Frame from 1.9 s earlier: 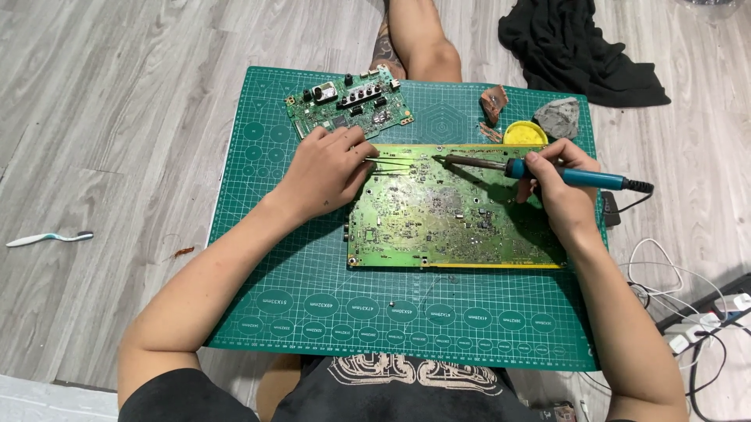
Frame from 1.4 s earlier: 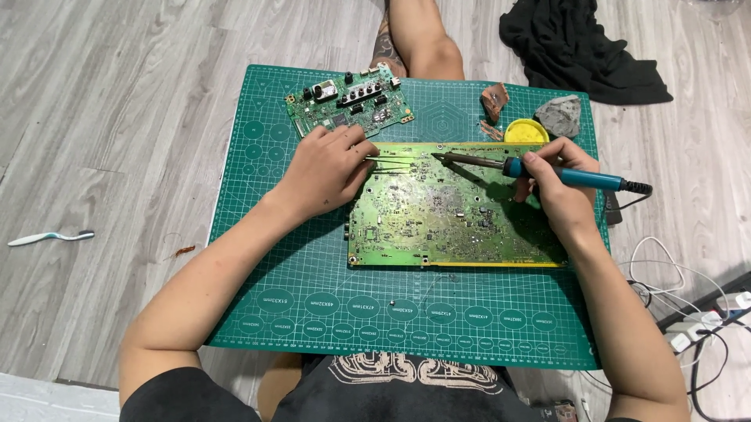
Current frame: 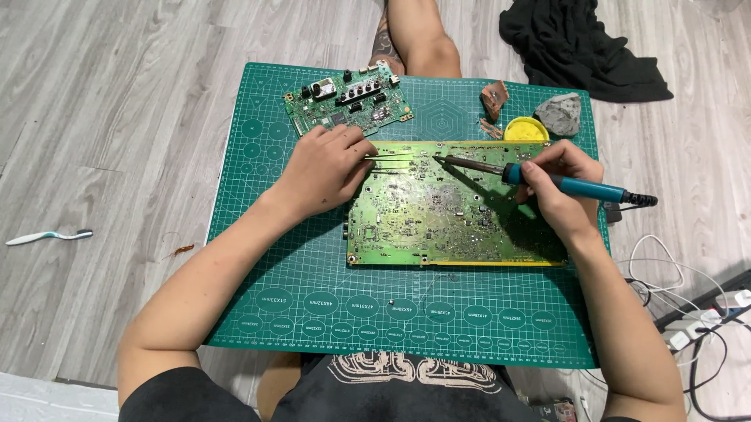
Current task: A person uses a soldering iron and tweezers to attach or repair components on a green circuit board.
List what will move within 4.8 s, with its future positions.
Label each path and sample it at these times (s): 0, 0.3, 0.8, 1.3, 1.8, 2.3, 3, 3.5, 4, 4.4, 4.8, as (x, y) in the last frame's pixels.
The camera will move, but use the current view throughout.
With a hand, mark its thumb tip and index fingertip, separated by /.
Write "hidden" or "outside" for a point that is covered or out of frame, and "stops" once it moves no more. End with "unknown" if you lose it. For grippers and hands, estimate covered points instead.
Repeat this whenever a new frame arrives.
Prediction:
teal-handled soldering iron: (543, 179) (555, 182) (550, 181) (547, 181) (549, 179) (543, 180) (541, 182) (526, 187) stops
metal tweezers: (383, 157) (383, 157) (382, 158) (379, 158) (380, 159) (386, 162) (382, 164) (384, 163) (381, 160) (366, 150) (366, 150)
left hand: (371, 158)/(367, 156) (371, 158)/(367, 155) (368, 160)/(367, 152) (365, 160)/(365, 152) (371, 163)/(370, 153) (376, 155)/(371, 160) (373, 161)/(372, 163) (372, 161)/(370, 164) (368, 157)/(366, 160) (353, 151)/(352, 154) (353, 154)/(354, 155)
right hand: (527, 163)/(530, 165) (536, 162)/(539, 166) (531, 163)/(538, 172) (529, 164)/(536, 172) (529, 163)/(537, 171) (524, 161)/(528, 166) (524, 166)/(526, 169) (507, 177)/(511, 176) stops

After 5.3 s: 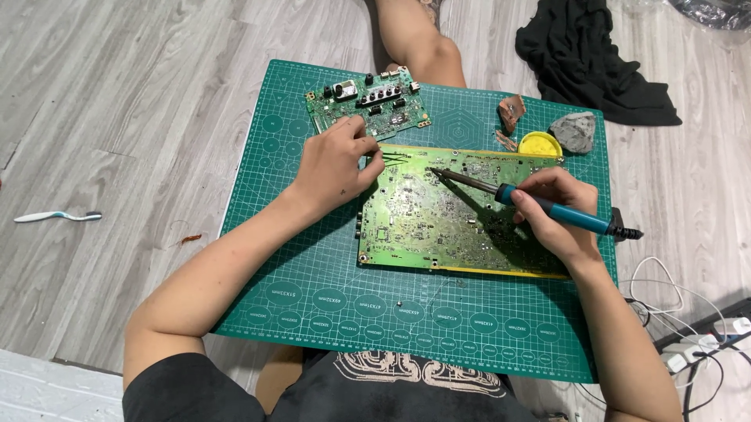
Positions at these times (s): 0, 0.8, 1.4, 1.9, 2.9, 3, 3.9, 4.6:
teal-handled soldering iron: (536, 203) (536, 200) (564, 188) (573, 181) (563, 188) (563, 188) (562, 199) (562, 204)
metal tweezers: (384, 152) (384, 152) (398, 175) (411, 179) (406, 178) (406, 178) (405, 180) (416, 180)
left hand: (377, 150)/(369, 158) (380, 148)/(373, 154) (399, 177)/(393, 171) (405, 181)/(404, 174) (401, 178)/(398, 175) (401, 178)/(398, 175) (402, 180)/(397, 176) (402, 175)/(413, 166)
right hand: (517, 190)/(522, 188) (517, 188)/(520, 184) (553, 166)/(564, 183) (567, 159)/(573, 175) (550, 171)/(560, 184) (549, 172)/(558, 185) (544, 189)/(550, 191) (543, 192)/(551, 193)

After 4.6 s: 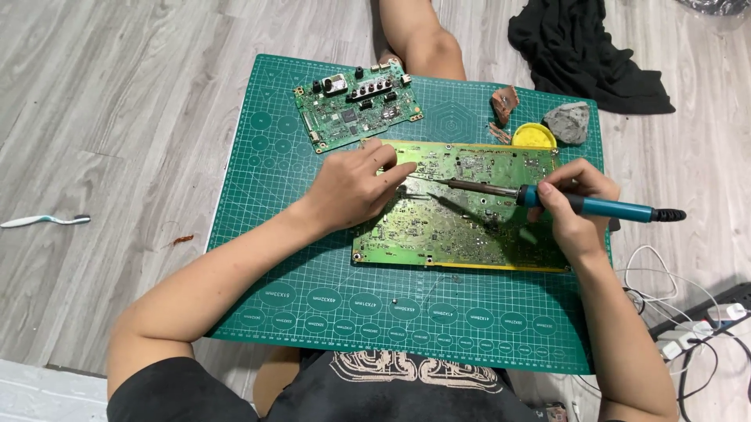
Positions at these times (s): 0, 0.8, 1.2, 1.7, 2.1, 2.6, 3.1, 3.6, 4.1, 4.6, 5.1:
left hand: (398, 173)/(408, 163) (399, 177)/(404, 170) (395, 165)/(396, 161) (398, 173)/(406, 164) (395, 171)/(400, 164) (388, 169)/(388, 166) (396, 172)/(401, 165) (396, 171)/(402, 163) (396, 173)/(403, 161) (394, 174)/(402, 161) (402, 174)/(398, 169)
right hand: (540, 188)/(549, 189) (542, 182)/(549, 188) (556, 178)/(562, 184) (542, 183)/(549, 188) (547, 181)/(552, 188) (563, 180)/(565, 186) (536, 188)/(543, 191) (541, 189)/(548, 191) (535, 190)/(543, 192) (536, 186)/(543, 189) (535, 188)/(531, 199)

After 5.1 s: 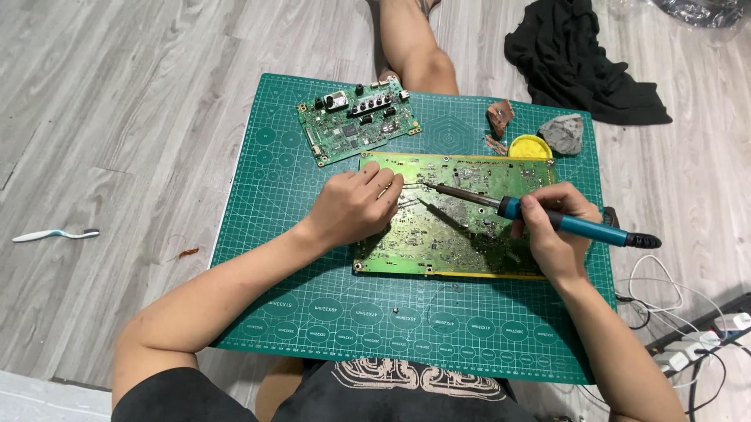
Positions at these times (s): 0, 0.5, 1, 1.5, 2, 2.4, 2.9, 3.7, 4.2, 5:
teal-handled soldering iron: (540, 215) (541, 216) (538, 217) (541, 219) (532, 220) (518, 232) (502, 245) (529, 215) (517, 222) (524, 220)
metal tweezers: (401, 185) (401, 185) (401, 185) (403, 185) (400, 183) (393, 177) (393, 181) (380, 167) (384, 172) (385, 175)
left hand: (397, 184)/(393, 180) (399, 183)/(392, 180) (399, 183)/(392, 181) (398, 181)/(392, 181) (388, 184)/(394, 172) (385, 182)/(386, 167) (388, 177)/(383, 186) (374, 169)/(369, 161) (377, 172)/(375, 163) (376, 173)/(373, 165)
right hand: (527, 196)/(524, 207) (527, 197)/(525, 208) (521, 198)/(521, 208) (525, 198)/(525, 207) (518, 205)/(525, 209) (505, 219)/(515, 217) (481, 236)/(488, 235) (514, 202)/(519, 204) (494, 223)/(501, 207) (501, 218)/(513, 213)

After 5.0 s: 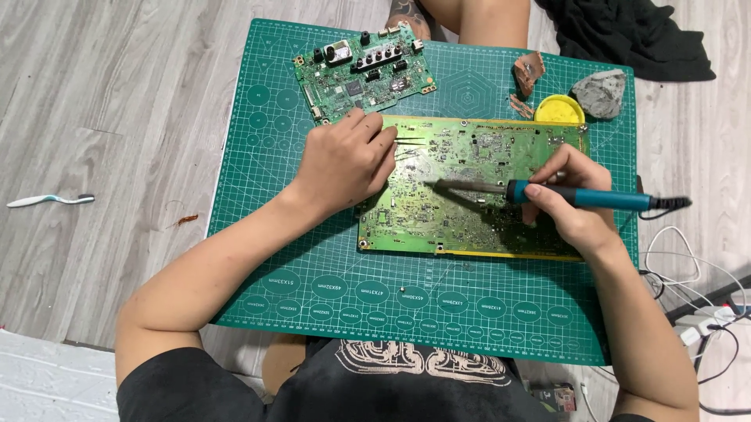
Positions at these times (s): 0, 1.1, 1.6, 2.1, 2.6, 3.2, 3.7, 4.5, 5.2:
metal tweezers: (399, 141) (401, 140) (404, 139) (404, 144) (403, 143) (402, 159) (400, 159) (396, 152) (396, 149)
left hand: (389, 139)/(387, 129) (398, 133)/(387, 138) (397, 134)/(390, 137) (397, 136)/(387, 146) (395, 137)/(387, 142) (400, 144)/(382, 148) (398, 142)/(381, 149) (392, 141)/(374, 152) (394, 143)/(377, 146)
right hand: (527, 191)/(542, 186) (532, 176)/(529, 184) (531, 174)/(529, 184) (532, 174)/(528, 182) (533, 171)/(528, 182) (532, 173)/(528, 185) (535, 175)/(529, 186) (526, 178)/(523, 186) (525, 177)/(523, 178)

